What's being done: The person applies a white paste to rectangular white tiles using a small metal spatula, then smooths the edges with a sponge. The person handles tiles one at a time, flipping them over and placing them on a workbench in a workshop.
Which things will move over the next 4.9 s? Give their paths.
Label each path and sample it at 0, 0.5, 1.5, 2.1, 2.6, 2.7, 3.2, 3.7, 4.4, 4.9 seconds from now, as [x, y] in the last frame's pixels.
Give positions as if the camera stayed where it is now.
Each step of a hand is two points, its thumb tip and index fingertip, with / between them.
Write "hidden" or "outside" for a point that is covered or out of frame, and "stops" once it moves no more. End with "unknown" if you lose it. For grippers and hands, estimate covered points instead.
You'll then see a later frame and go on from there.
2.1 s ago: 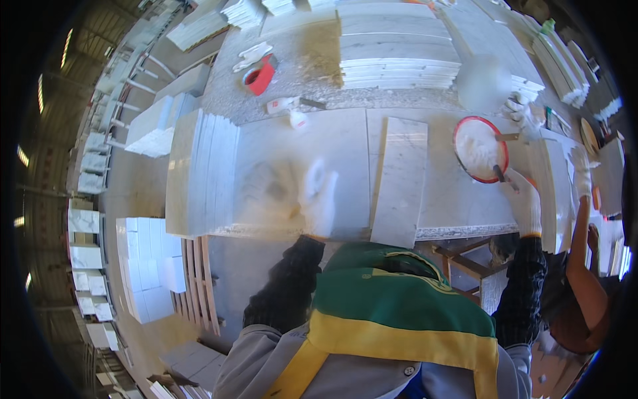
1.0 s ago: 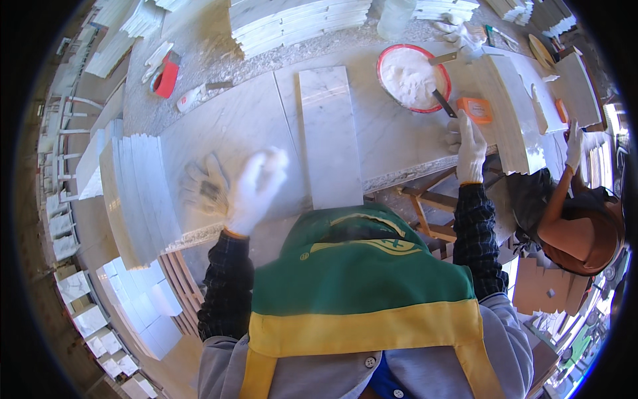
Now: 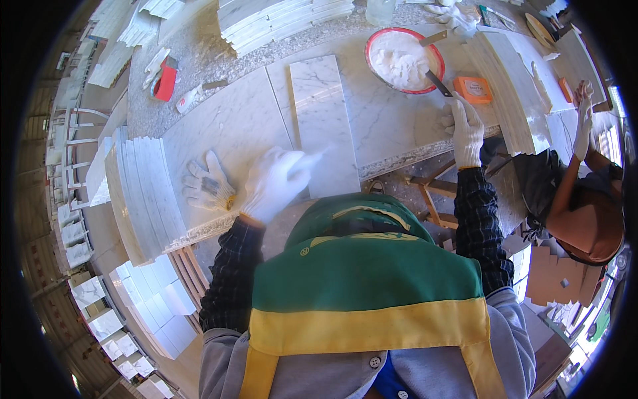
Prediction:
small white glue bottle: [306, 163] [308, 161] [281, 147] [195, 118] stops
left hand: [307, 175]/[306, 158] [309, 173]/[308, 159] [285, 158]/[274, 142] [203, 117]/[194, 117] [333, 169]/[325, 127] [336, 170]/[333, 130] [334, 165]/[335, 135] [334, 143]/[329, 111] [352, 177]/[349, 135] [353, 144]/[338, 111]
right hand: [456, 102]/[452, 93] [456, 102]/[452, 93] [456, 103]/[452, 95] [459, 101]/[452, 98] [459, 100]/[454, 94] [459, 101]/[454, 94] [453, 102]/[452, 95] [449, 103]/[447, 96] [447, 104]/[443, 98] [466, 87]/[450, 90]

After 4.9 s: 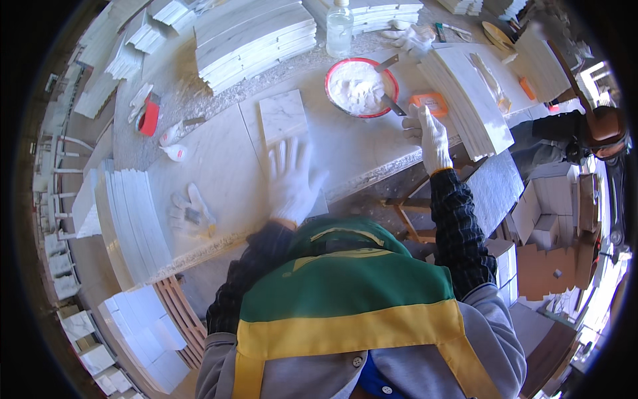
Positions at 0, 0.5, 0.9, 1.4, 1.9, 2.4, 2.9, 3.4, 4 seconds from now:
thin metal spatula blade: [394, 106] [389, 101] [429, 89] [397, 148] [278, 180] [294, 180] [280, 179] stops
left hand: [320, 171]/[305, 142] [316, 177]/[290, 153] [331, 213]/[326, 172] [307, 182]/[303, 157] [309, 165]/[312, 159] [301, 193]/[274, 160] [303, 194]/[273, 161] unknown
right hand: [422, 105]/[409, 110] [389, 95]/[392, 94] [396, 102]/[391, 97] [387, 162]/[385, 146] [322, 183]/[318, 146] [334, 178]/[328, 159] [326, 179]/[318, 164] [326, 174]/[316, 163] [320, 181]/[311, 169]

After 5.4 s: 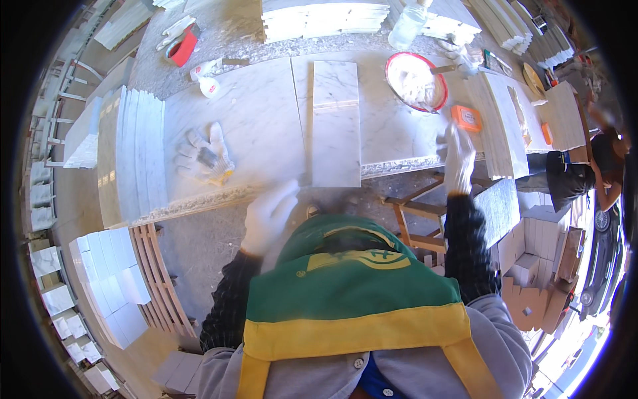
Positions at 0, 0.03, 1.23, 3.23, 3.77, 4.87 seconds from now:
white rectangular marble tile: [336, 124] [336, 124] [347, 121] [277, 211] [357, 235] [365, 235]
loose white work glove with yellow cuff: [205, 156] [205, 156] [205, 156] [323, 189] [383, 269] [402, 302]
left hand: [294, 199]/[294, 184] [292, 198]/[291, 182] [317, 178]/[322, 162] [254, 217]/[270, 206] [346, 229]/[356, 217] [355, 234]/[362, 220]
right hand: [448, 123]/[445, 121] [436, 136]/[433, 135] [337, 170]/[356, 142] [317, 187]/[325, 169] [371, 275]/[380, 262] [386, 299]/[386, 296]

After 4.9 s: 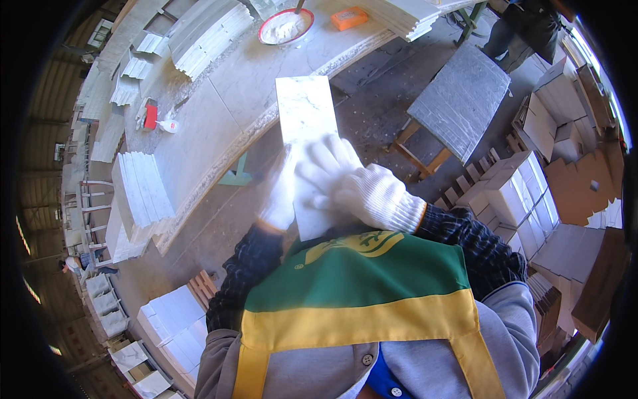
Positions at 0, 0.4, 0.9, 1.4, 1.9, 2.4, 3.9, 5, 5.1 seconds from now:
white rectangular marble tile: [312, 155] [303, 149] [308, 148] [311, 156] [209, 144] [164, 167] [111, 206] [116, 185] [116, 183]
loose white work glove with yellow cuff: [327, 172] [402, 167] [374, 128] [313, 91] [341, 187] [236, 132] [300, 179] [225, 126] [221, 112]
left hand: [291, 154]/[303, 144] [274, 152]/[293, 142] [277, 154]/[296, 144] [283, 163]/[297, 152] [218, 156]/[220, 144] [169, 174]/[181, 157] [112, 207]/[118, 198] [141, 185]/[121, 176] [141, 186]/[122, 176]
right hand: [340, 192]/[336, 188] [411, 165]/[409, 166] [377, 154]/[379, 142] [313, 142]/[309, 127] [352, 196]/[348, 185] [271, 139]/[274, 133] [315, 172]/[316, 165] [231, 121]/[235, 116] [225, 106]/[231, 99]

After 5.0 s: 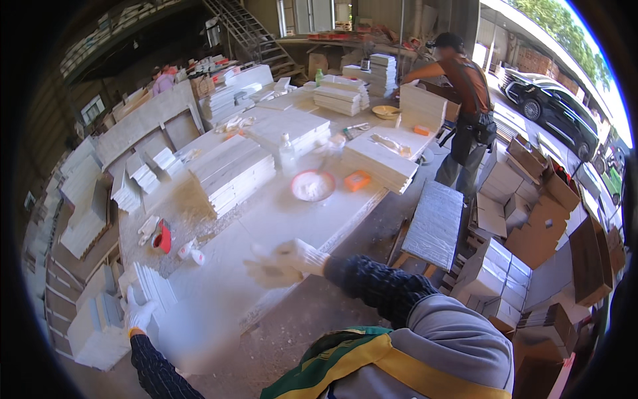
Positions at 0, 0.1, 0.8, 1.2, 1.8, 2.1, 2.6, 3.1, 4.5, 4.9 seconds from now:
white rectangular marble tile: [130, 294] [130, 292] [140, 303] stops
loose white work glove with yellow cuff: [269, 267] [263, 254] stops
left hand: [154, 306]/[125, 286] [154, 307]/[127, 286] [165, 286]/[143, 263] [357, 276]/[357, 265] [326, 244]/[326, 238] [332, 243]/[331, 238] [334, 242]/[332, 236] [332, 236]/[328, 229] [337, 229]/[331, 223] [335, 227]/[328, 222]
right hand: [276, 264]/[274, 260] [269, 250]/[268, 244] [406, 324]/[409, 322] [409, 322]/[407, 319] [407, 305]/[404, 304] [387, 275]/[385, 273] [372, 247]/[368, 246] [364, 178]/[359, 174] [378, 172]/[372, 158] [380, 171]/[373, 156]

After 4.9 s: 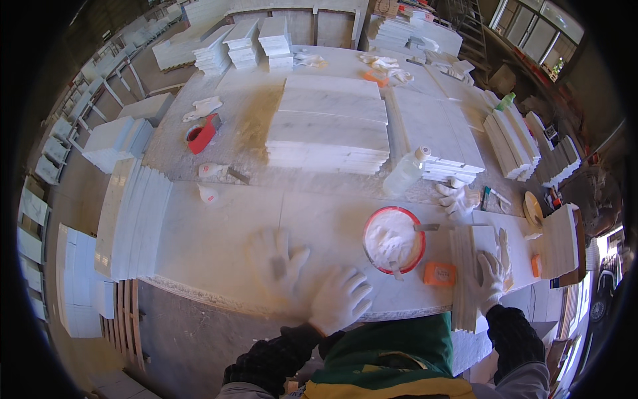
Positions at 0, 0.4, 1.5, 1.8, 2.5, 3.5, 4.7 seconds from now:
left hand: [368, 300]/[368, 289] [363, 300]/[366, 286] [337, 263]/[326, 256] [342, 267]/[333, 261] [342, 266]/[333, 259] [341, 267]/[333, 259] [350, 269]/[343, 262]
right hand: [470, 278]/[482, 257] [469, 280]/[480, 257] [471, 304]/[475, 296] stops

